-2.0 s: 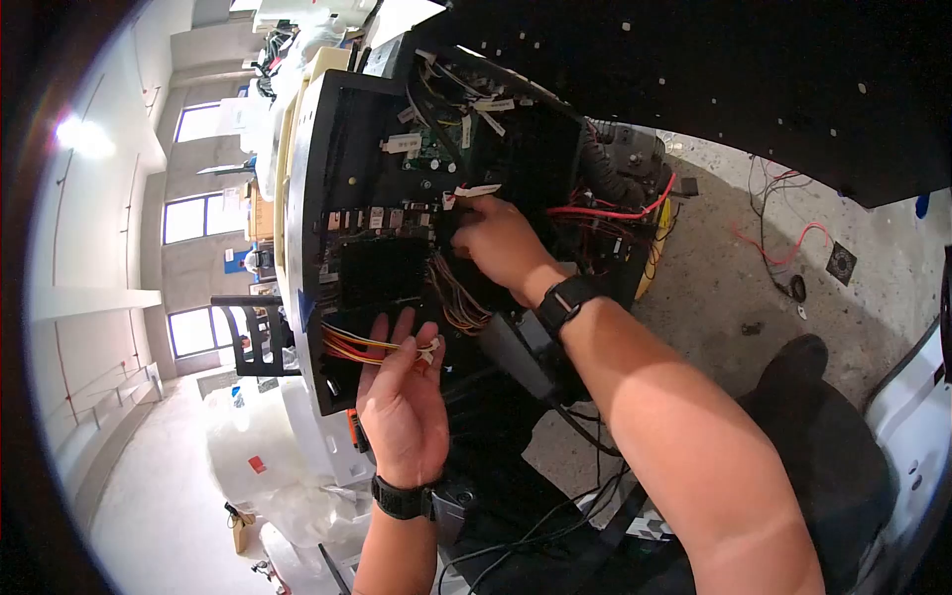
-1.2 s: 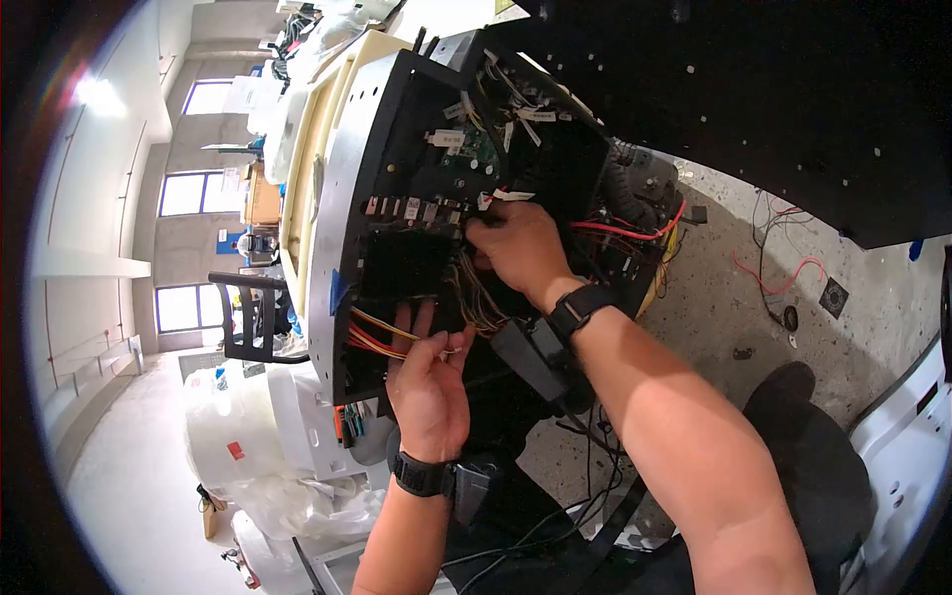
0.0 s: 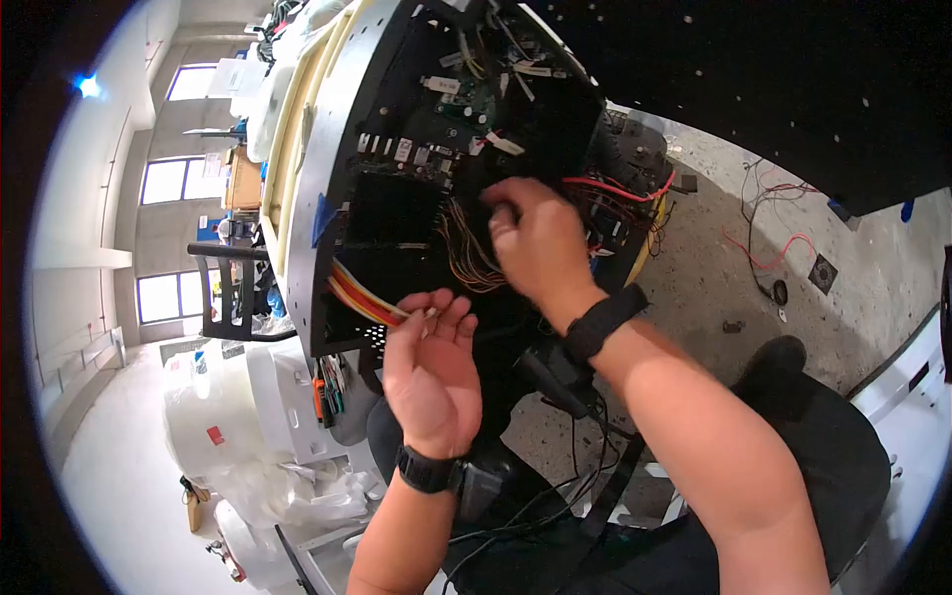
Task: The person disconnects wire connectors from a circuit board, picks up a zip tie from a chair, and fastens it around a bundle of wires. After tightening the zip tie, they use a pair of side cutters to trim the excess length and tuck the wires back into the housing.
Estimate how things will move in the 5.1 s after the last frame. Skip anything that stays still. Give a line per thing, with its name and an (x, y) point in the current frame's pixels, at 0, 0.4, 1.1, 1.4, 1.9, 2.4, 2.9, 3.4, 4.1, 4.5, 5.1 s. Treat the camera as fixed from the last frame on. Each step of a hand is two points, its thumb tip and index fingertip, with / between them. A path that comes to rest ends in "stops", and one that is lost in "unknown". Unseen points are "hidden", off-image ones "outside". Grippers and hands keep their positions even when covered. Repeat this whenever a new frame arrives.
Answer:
red, orange and yellow wire bundle: (366, 299) (325, 310) (366, 313) (365, 261) (386, 253) stops
left hand: (414, 316)/(421, 298) (291, 380)/(293, 336) (386, 357)/(403, 332) (418, 354)/(423, 314) (403, 366)/(395, 310) (443, 363)/(438, 307) (432, 361)/(427, 305) (429, 358)/(426, 305) (432, 357)/(427, 301) stops
right hand: (499, 213)/(493, 196) (421, 281)/(398, 265) (352, 301)/(353, 331) (390, 280)/(394, 288) (434, 178)/(438, 135) (395, 116)/(415, 142) (400, 123)/(426, 146) (402, 124)/(439, 145) (436, 99)/(460, 114) (399, 121)/(426, 133) (413, 103)/(443, 117)

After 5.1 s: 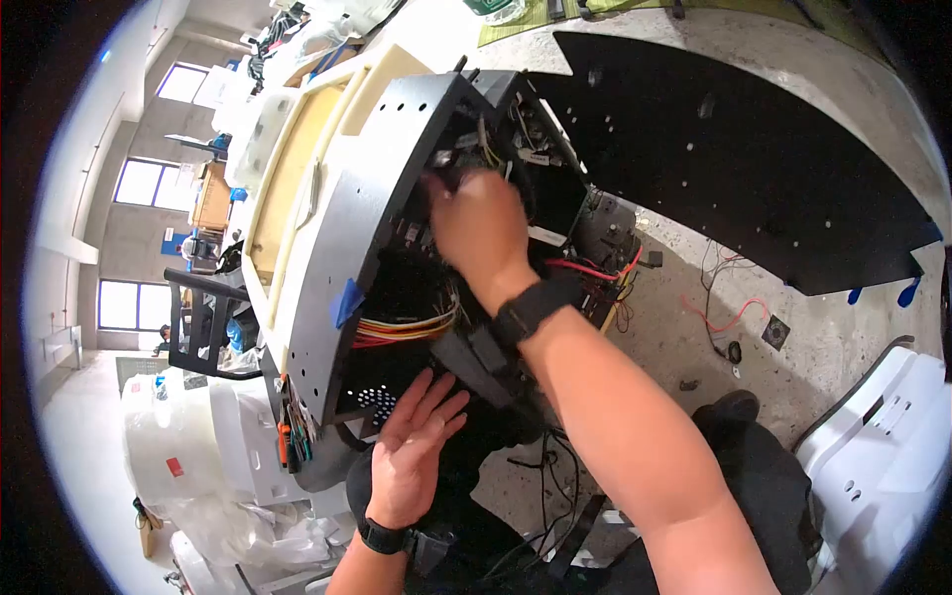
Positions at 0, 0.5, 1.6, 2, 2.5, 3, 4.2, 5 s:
red, orange and yellow wire bundle: (402, 330) (400, 329) (350, 391) (360, 393) (354, 396) (364, 388) (386, 365) (404, 334)
thin brown multicolored wire harness: (473, 319) (473, 319) (464, 292) (464, 294) (453, 303) (463, 301) (469, 326) (469, 326)
left hand: (438, 422)/(428, 372) (420, 360)/(411, 310) (350, 424)/(375, 396) (371, 429)/(386, 399) (368, 435)/(370, 395) (385, 428)/(391, 394) (414, 419)/(415, 382) (266, 481)/(264, 461)
right hand: (427, 182)/(451, 198) (464, 245)/(463, 240) (467, 304)/(482, 300) (465, 317)/(485, 307) (458, 325)/(466, 308) (476, 333)/(490, 313) (475, 261)/(469, 240) (491, 317)/(497, 299)

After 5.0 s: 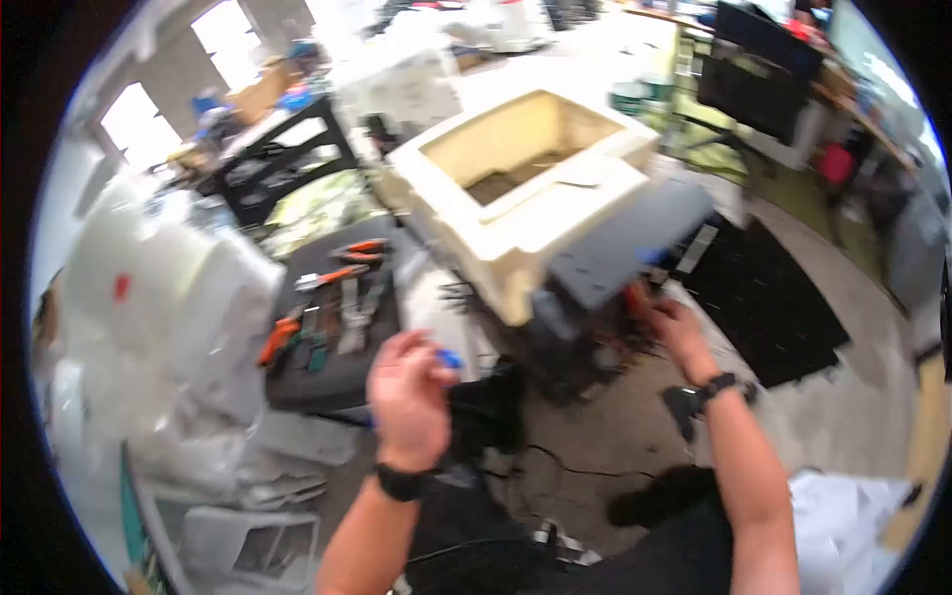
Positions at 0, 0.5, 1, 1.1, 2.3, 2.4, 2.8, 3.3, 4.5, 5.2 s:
small dark hex key: hidden hidden hidden hidden hidden hidden (307, 335) (297, 352) (484, 456) (681, 385)
left hand: (423, 348)/(424, 328) (466, 341)/(468, 323) (555, 295)/(552, 272) (537, 265)/(538, 242) (314, 343)/(308, 340) (316, 342)/(308, 337) (321, 342)/(314, 341) (305, 357)/(305, 357) (469, 450)/(451, 443) (674, 373)/(661, 370)
right hand: (649, 315)/(644, 309) (667, 354)/(660, 351) (679, 357)/(670, 352) (678, 358)/(668, 353) (652, 391)/(648, 393) (655, 398)/(650, 398) (655, 405)/(652, 404) (651, 410)/(647, 410) (515, 469)/(511, 458) (688, 395)/(672, 408)

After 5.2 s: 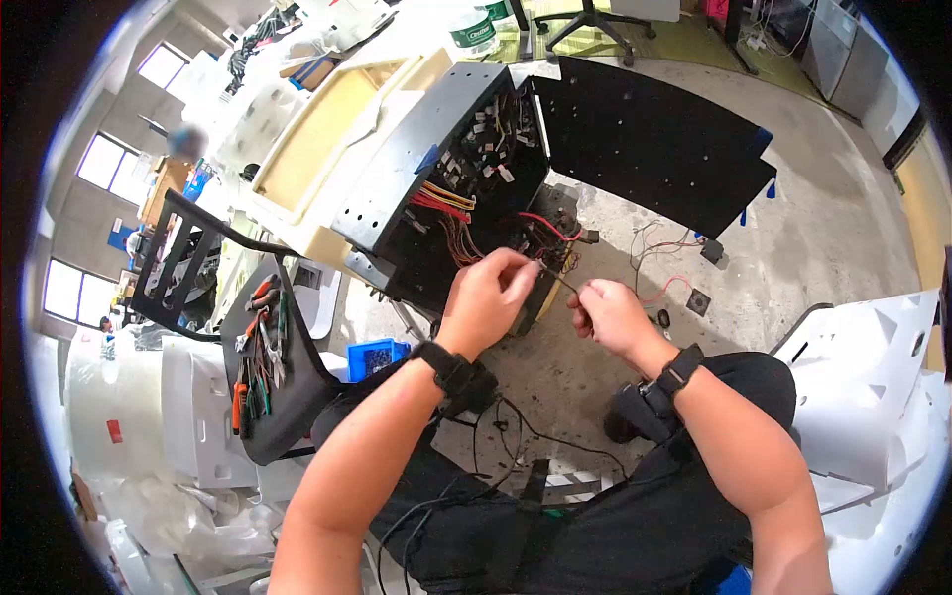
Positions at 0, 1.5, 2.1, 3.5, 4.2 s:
small dark hex key: (559, 278) (474, 251) (460, 240) (247, 355) hidden
left hand: (534, 270)/(523, 272) (476, 261)/(486, 255) (470, 255)/(479, 250) (261, 402)/(264, 395) (261, 405)/(265, 399)
right hand: (579, 286)/(568, 307) (477, 250)/(474, 262) (476, 247)/(482, 246) (250, 355)/(262, 363) (264, 367)/(270, 355)

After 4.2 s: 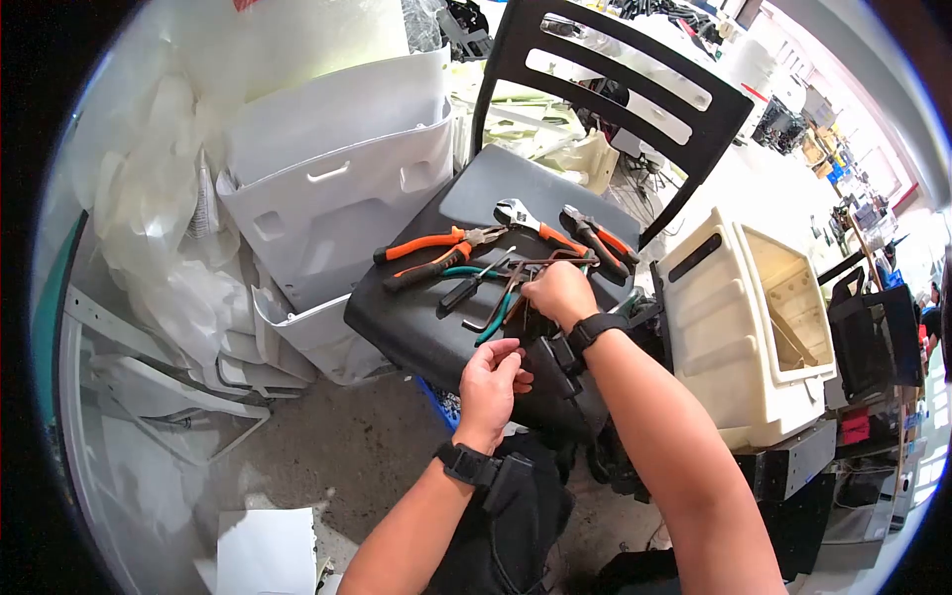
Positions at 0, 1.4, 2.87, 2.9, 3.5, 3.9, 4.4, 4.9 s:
thin brown multicolored wire harness: hidden (760, 509) (764, 490) stops
long copper-colored hex key: (522, 299) (739, 551) (743, 495) stops
left hand: (517, 352)/(519, 344) (733, 549)/(728, 543) (740, 483)/(737, 488) (740, 484)/(737, 489) (737, 482)/(736, 486) stops
right hand: (530, 292)/(544, 292) (739, 553)/(722, 555) (741, 495)/(728, 495) (741, 494)/(728, 496) (735, 490)/(722, 492) (733, 488)/(724, 494) (739, 489)/(729, 495) (738, 500)/(735, 497)

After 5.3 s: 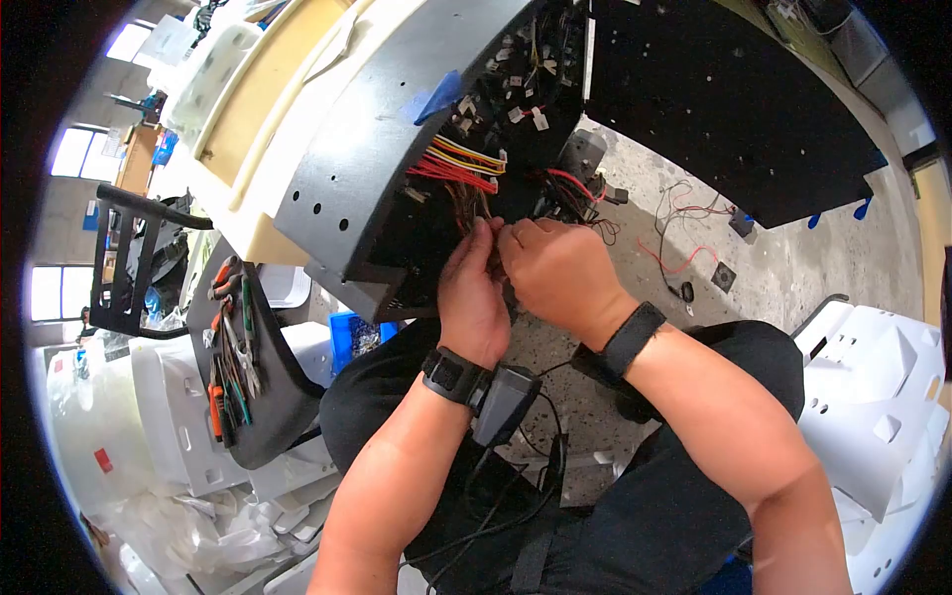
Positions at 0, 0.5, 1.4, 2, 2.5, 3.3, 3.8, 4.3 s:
thin brown multicolored wire harness: (470, 207) (469, 206) (464, 203) (443, 305) hidden hidden hidden hidden
long copper-colored hex key: (497, 230) (494, 227) (498, 232) (558, 325) (212, 468) (222, 415) stops
left hand: (473, 227)/(496, 224) (474, 225)/(497, 230) (475, 219)/(494, 217) (545, 292)/(572, 300) (228, 436)/(236, 422) (238, 472)/(237, 463) stops
right hand: (515, 257)/(520, 254) (500, 224)/(500, 254) (519, 236)/(520, 236) (587, 322)/(586, 320) (259, 467)/(271, 463) (238, 417)/(244, 407) (236, 376)/(240, 365) (228, 368)/(241, 360)

